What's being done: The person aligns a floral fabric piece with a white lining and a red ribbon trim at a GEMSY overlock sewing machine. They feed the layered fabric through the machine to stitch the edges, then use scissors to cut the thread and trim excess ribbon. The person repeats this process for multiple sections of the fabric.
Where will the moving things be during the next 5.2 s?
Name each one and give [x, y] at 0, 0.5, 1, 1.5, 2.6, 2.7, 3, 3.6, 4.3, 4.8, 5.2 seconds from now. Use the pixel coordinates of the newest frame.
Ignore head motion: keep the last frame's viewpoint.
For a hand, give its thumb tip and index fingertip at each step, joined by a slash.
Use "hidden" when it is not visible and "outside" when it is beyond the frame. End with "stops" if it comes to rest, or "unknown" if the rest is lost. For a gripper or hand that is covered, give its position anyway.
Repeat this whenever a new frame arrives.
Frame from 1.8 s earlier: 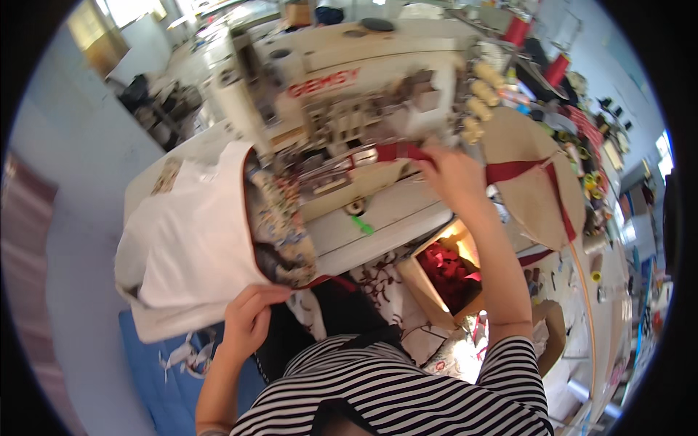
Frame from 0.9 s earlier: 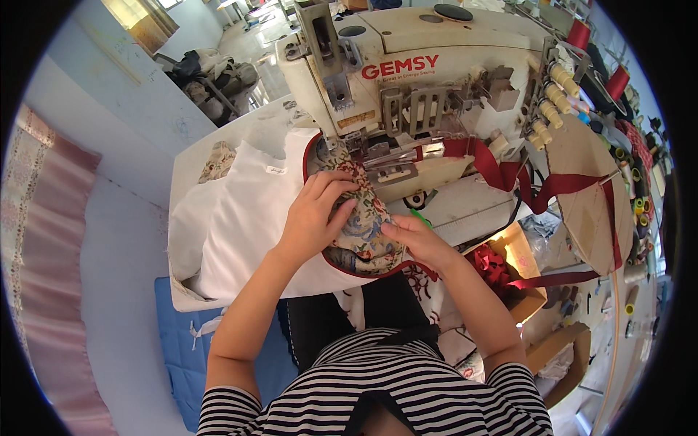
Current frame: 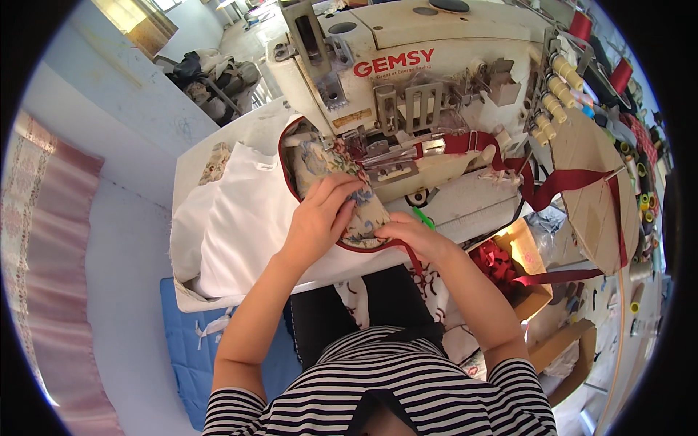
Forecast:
floral garment with white lining: [267, 213] [267, 208] [270, 220] [272, 230] [271, 238] [271, 238] [271, 238] [270, 236] [270, 231] [263, 227] [260, 235]
large black scissors: hidden hidden hidden hidden [512, 293] [502, 302] [407, 277] [402, 254] [411, 262] [409, 263] [418, 255]
left hand: [350, 204]/[360, 185] [339, 180]/[348, 167] [352, 297]/[343, 288] [361, 242]/[363, 226] [365, 258]/[368, 240] [365, 256]/[369, 239] [365, 248]/[369, 238] [367, 252]/[372, 241] [375, 242]/[384, 230] [365, 208]/[369, 198] [366, 205]/[367, 195]
right hand: [378, 231]/[362, 229] [370, 208]/[355, 206] [357, 206]/[355, 224] [363, 211]/[352, 219] [506, 270]/[507, 278] [496, 281]/[495, 287] [407, 297]/[410, 279] [398, 276]/[413, 261] [405, 283]/[409, 278] [403, 287]/[409, 280] [412, 277]/[421, 268]

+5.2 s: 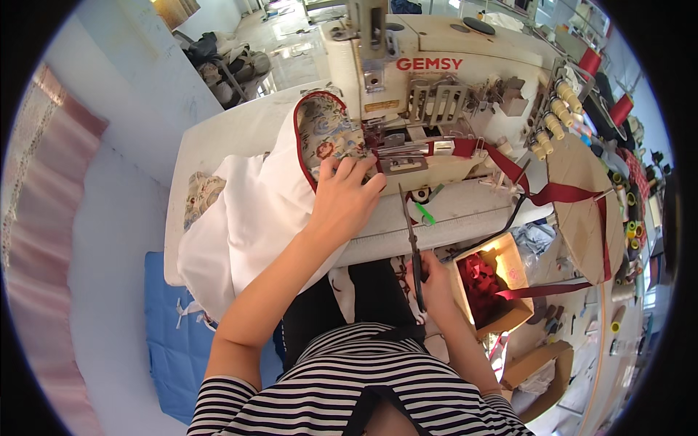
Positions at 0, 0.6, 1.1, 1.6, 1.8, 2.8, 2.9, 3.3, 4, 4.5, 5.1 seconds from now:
floral garment with white lining: [262, 213] [267, 211] [267, 209] [271, 212] [275, 212] [251, 178] [244, 166] [264, 205] [268, 212] [232, 187] [235, 219]
large black scissors: [414, 251] [393, 225] [381, 218] [385, 227] [381, 214] [438, 288] [482, 297] [530, 201] stops
left hand: [375, 192]/[378, 183] [350, 123]/[349, 115] [349, 114]/[342, 106] [331, 103]/[322, 101] [323, 101]/[315, 101] [215, 50]/[219, 49] [198, 19]/[201, 16] [202, 153]/[206, 146] [239, 277]/[249, 254] [119, 227]/[124, 218] [157, 208]/[156, 193]
right hand: [406, 271]/[416, 263] [396, 243]/[409, 236] [383, 243]/[391, 236] [383, 247]/[377, 248] [382, 236]/[374, 242] [429, 301]/[432, 295] [476, 294]/[475, 291] [533, 206]/[544, 210] [332, 282]/[332, 276] [242, 40]/[241, 34] [229, 209]/[235, 191]

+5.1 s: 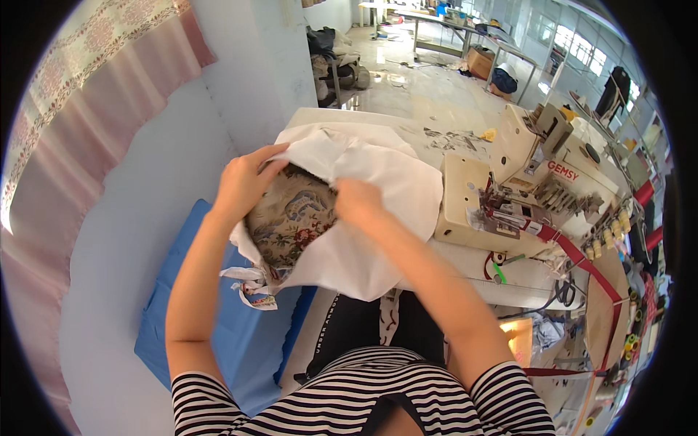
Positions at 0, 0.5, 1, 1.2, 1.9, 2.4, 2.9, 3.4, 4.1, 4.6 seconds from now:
floral garment with white lining: [333, 213] [329, 176] [402, 228] [399, 229] [407, 227] [410, 227] [413, 226] [419, 217] [414, 205] [408, 210]
left hand: [277, 165]/[280, 151] [358, 53]/[396, 32] [461, 204]/[471, 197] [457, 217]/[469, 208] [465, 208]/[466, 202] [461, 203]/[464, 199] [457, 201]/[459, 194] [470, 242]/[475, 233] [459, 253]/[455, 243] [426, 204]/[427, 197]
right hand: [336, 201]/[345, 187] [394, 217]/[381, 197] [462, 245]/[453, 238] [455, 243]/[446, 247] [485, 234]/[469, 239] [486, 233]/[469, 237] [484, 231]/[467, 245] [463, 249]/[455, 253] [461, 242]/[448, 246] [456, 253]/[441, 243]

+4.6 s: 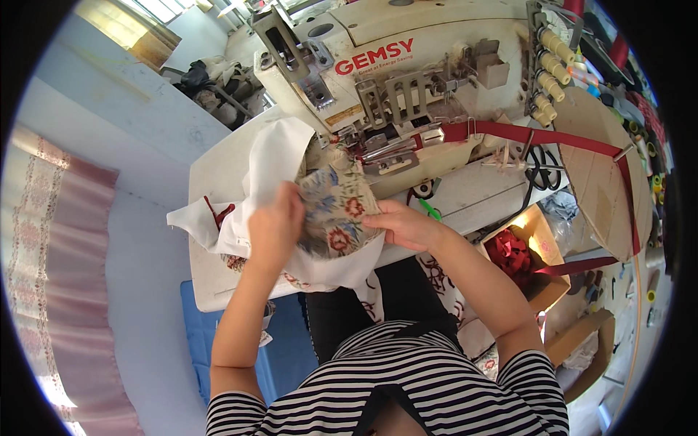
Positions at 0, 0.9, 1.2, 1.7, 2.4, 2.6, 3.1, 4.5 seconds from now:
floral garment with white lining: [294, 207] [286, 206] [293, 200] [299, 222] [296, 213] [280, 212] [292, 213] [300, 217]
left hand: [295, 198]/[292, 191] [345, 178]/[351, 164] [322, 214]/[314, 209] [331, 193]/[329, 181] [310, 181]/[301, 176] [366, 280]/[356, 272] [346, 192]/[346, 173] [333, 277]/[330, 271]
right hand: [362, 221]/[345, 218] [374, 211]/[356, 208] [373, 209]/[357, 207] [384, 244]/[368, 238] [362, 205]/[346, 202] [360, 219]/[348, 219] [370, 225]/[352, 218] [370, 227]/[359, 229]

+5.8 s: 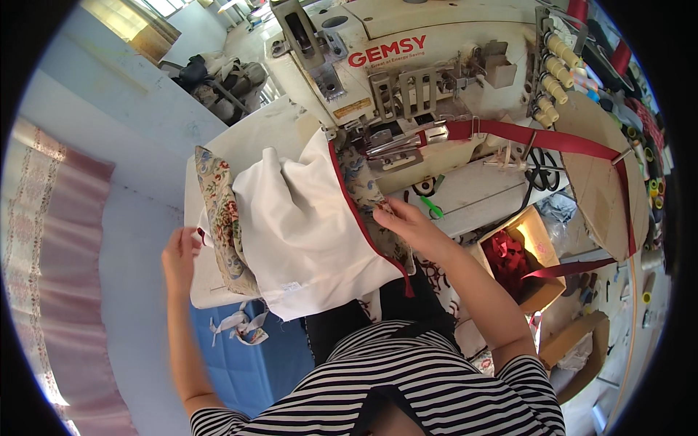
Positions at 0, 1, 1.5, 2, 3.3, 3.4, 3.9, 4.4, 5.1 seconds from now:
floral garment with white lining: [300, 223] [298, 224] [300, 223] [296, 215] [280, 210] [291, 208] [298, 211] [285, 216] [286, 220]
large black scissors: [542, 171] [542, 171] [542, 171] [542, 171] [542, 171] [542, 171] [541, 164] [517, 278] [412, 246]
left hand: [195, 233]/[202, 233] [345, 194]/[329, 197] [337, 179]/[338, 169] [338, 251]/[321, 241] [373, 241]/[371, 231] [381, 234]/[379, 231] [368, 234]/[372, 218] [377, 226]/[380, 210] [372, 227]/[379, 213]
right hand: [376, 213]/[369, 206] [368, 210]/[361, 218] [390, 236]/[367, 232] [373, 209]/[376, 224] [334, 292]/[316, 272] [310, 306]/[299, 292] [534, 175]/[544, 170] [508, 254]/[511, 260] [416, 267]/[425, 250]

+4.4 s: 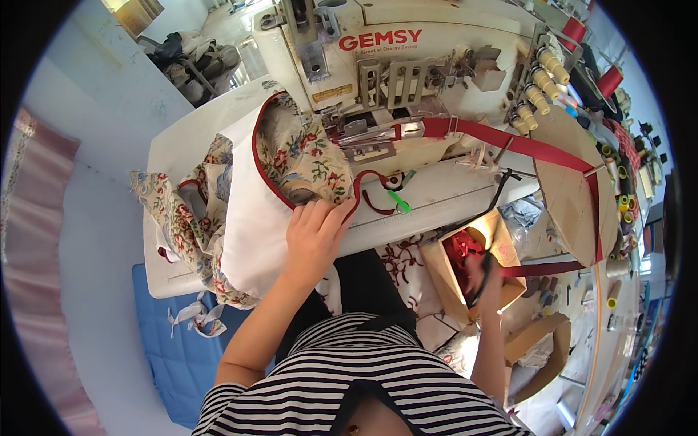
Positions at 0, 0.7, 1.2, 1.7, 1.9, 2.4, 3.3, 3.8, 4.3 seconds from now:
floral garment with white lining: [251, 202] [252, 205] [250, 201] [247, 195] [245, 194] [238, 203] [249, 206] [251, 187] [236, 198]
large black scissors: [482, 277] [383, 239] [385, 248] [346, 284] [343, 280] [372, 279] [353, 201] [352, 195] [337, 214]
left hand: [345, 218]/[349, 201] [340, 218]/[348, 205] [339, 220]/[348, 206] [347, 204]/[350, 187] [338, 187]/[341, 172] [331, 178]/[336, 164] [324, 120]/[313, 108] [306, 84]/[295, 81] [277, 102]/[267, 103]
right hand: [472, 254]/[474, 260] [381, 262]/[391, 245] [377, 265]/[384, 260] [327, 283]/[332, 281] [330, 286]/[336, 282] [371, 295]/[376, 279] [377, 219]/[390, 204] [374, 218]/[387, 207] [355, 221]/[352, 229]

